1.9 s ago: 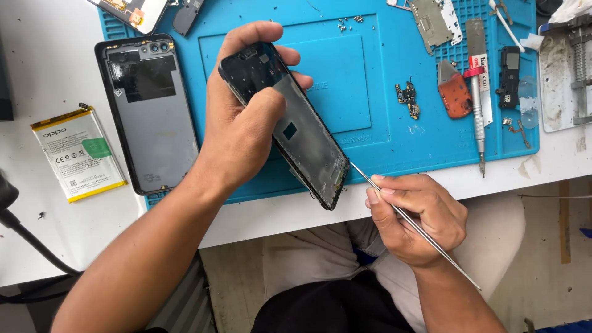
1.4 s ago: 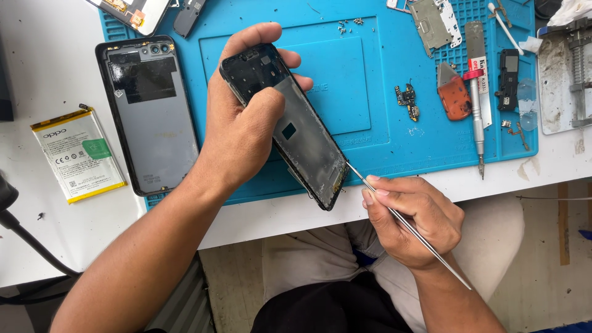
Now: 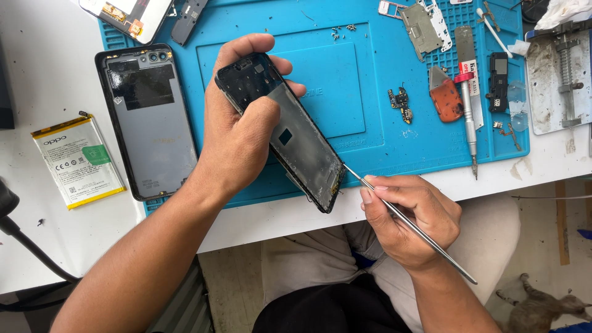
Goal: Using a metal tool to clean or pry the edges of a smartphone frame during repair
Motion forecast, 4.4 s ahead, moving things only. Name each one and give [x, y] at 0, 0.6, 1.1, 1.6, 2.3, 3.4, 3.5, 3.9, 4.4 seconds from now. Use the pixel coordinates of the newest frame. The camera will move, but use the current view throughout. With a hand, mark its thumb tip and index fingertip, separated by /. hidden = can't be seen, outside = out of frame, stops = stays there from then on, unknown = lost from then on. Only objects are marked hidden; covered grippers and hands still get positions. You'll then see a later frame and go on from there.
black and grey smartphone frame: [282, 132] [281, 127] [273, 127] [276, 135] [284, 151] [282, 155] [285, 154] [287, 145] [275, 141]
long metal tweezers: [410, 224] [395, 224] [397, 221] [419, 223] [426, 224] [467, 276] [461, 274] [465, 252] [459, 252]
right hand: [367, 189]/[378, 190] [366, 195]/[367, 194] [368, 186]/[385, 193] [398, 194]/[400, 189] [363, 183]/[361, 165] [387, 231]/[395, 244] [381, 244]/[387, 244] [403, 226]/[395, 223] [395, 235]/[396, 225]

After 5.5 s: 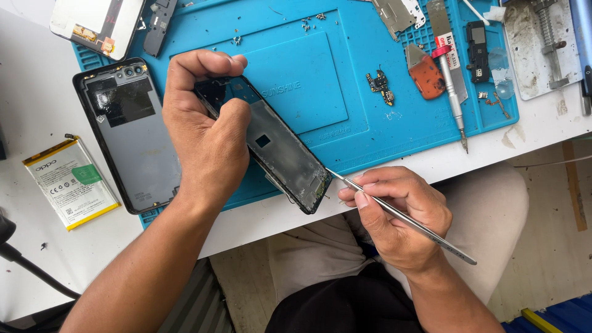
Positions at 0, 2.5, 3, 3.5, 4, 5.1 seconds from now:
black and grey smartphone frame: [264, 141] hidden hidden [252, 175] [254, 153] [255, 152]
long metal tweezers: [401, 216] hidden hidden [373, 242] [379, 230] [385, 230]

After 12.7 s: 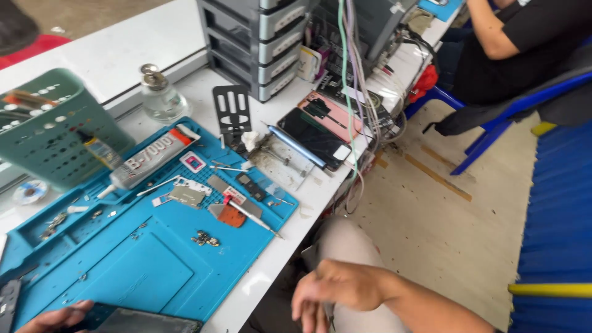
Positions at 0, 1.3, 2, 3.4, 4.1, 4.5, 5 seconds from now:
long metal tweezers: [319, 282] [347, 256] [348, 255] [349, 260] stops
right hand: [305, 293]/[298, 320] [338, 269]/[319, 278] [338, 276]/[319, 286] [341, 282]/[322, 292] stops

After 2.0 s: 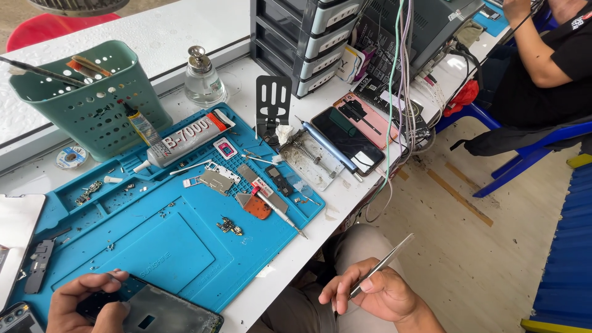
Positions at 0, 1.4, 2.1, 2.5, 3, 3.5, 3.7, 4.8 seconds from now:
long metal tweezers: [377, 268] [377, 273] [377, 273] [379, 273] [381, 274] [372, 283] [369, 287] [364, 292]
left hand: [127, 298]/[103, 278] [127, 301]/[107, 279] [123, 304]/[109, 279] stops
right hand: [365, 288]/[343, 295] [365, 295]/[344, 302] [361, 295]/[341, 304] [363, 296]/[342, 304] [364, 296]/[343, 305] [356, 305]/[335, 316] [354, 307]/[332, 319] [349, 306]/[322, 316]

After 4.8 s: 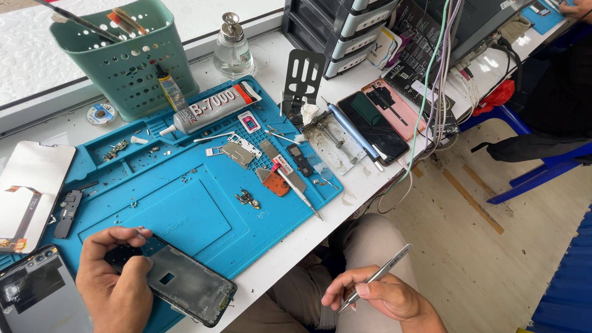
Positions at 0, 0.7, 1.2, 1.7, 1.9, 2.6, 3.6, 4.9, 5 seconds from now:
long metal tweezers: [376, 277] [374, 278] [370, 278] [365, 277] [364, 278] [364, 278] [362, 277] [286, 284] [285, 285]
left hand: [142, 262]/[133, 236] [143, 265]/[133, 238] [141, 264]/[134, 238] [141, 264]/[134, 238] [141, 263]/[134, 237] [141, 264]/[134, 237] [141, 263]/[135, 238] [131, 262]/[126, 239] [130, 262]/[127, 239]
right hand: [359, 288]/[330, 295] [360, 287]/[328, 294] [356, 287]/[330, 294] [352, 285]/[326, 293] [351, 286]/[325, 293] [349, 288]/[325, 293] [348, 288]/[323, 293] [251, 283]/[255, 281] [251, 283]/[255, 282]

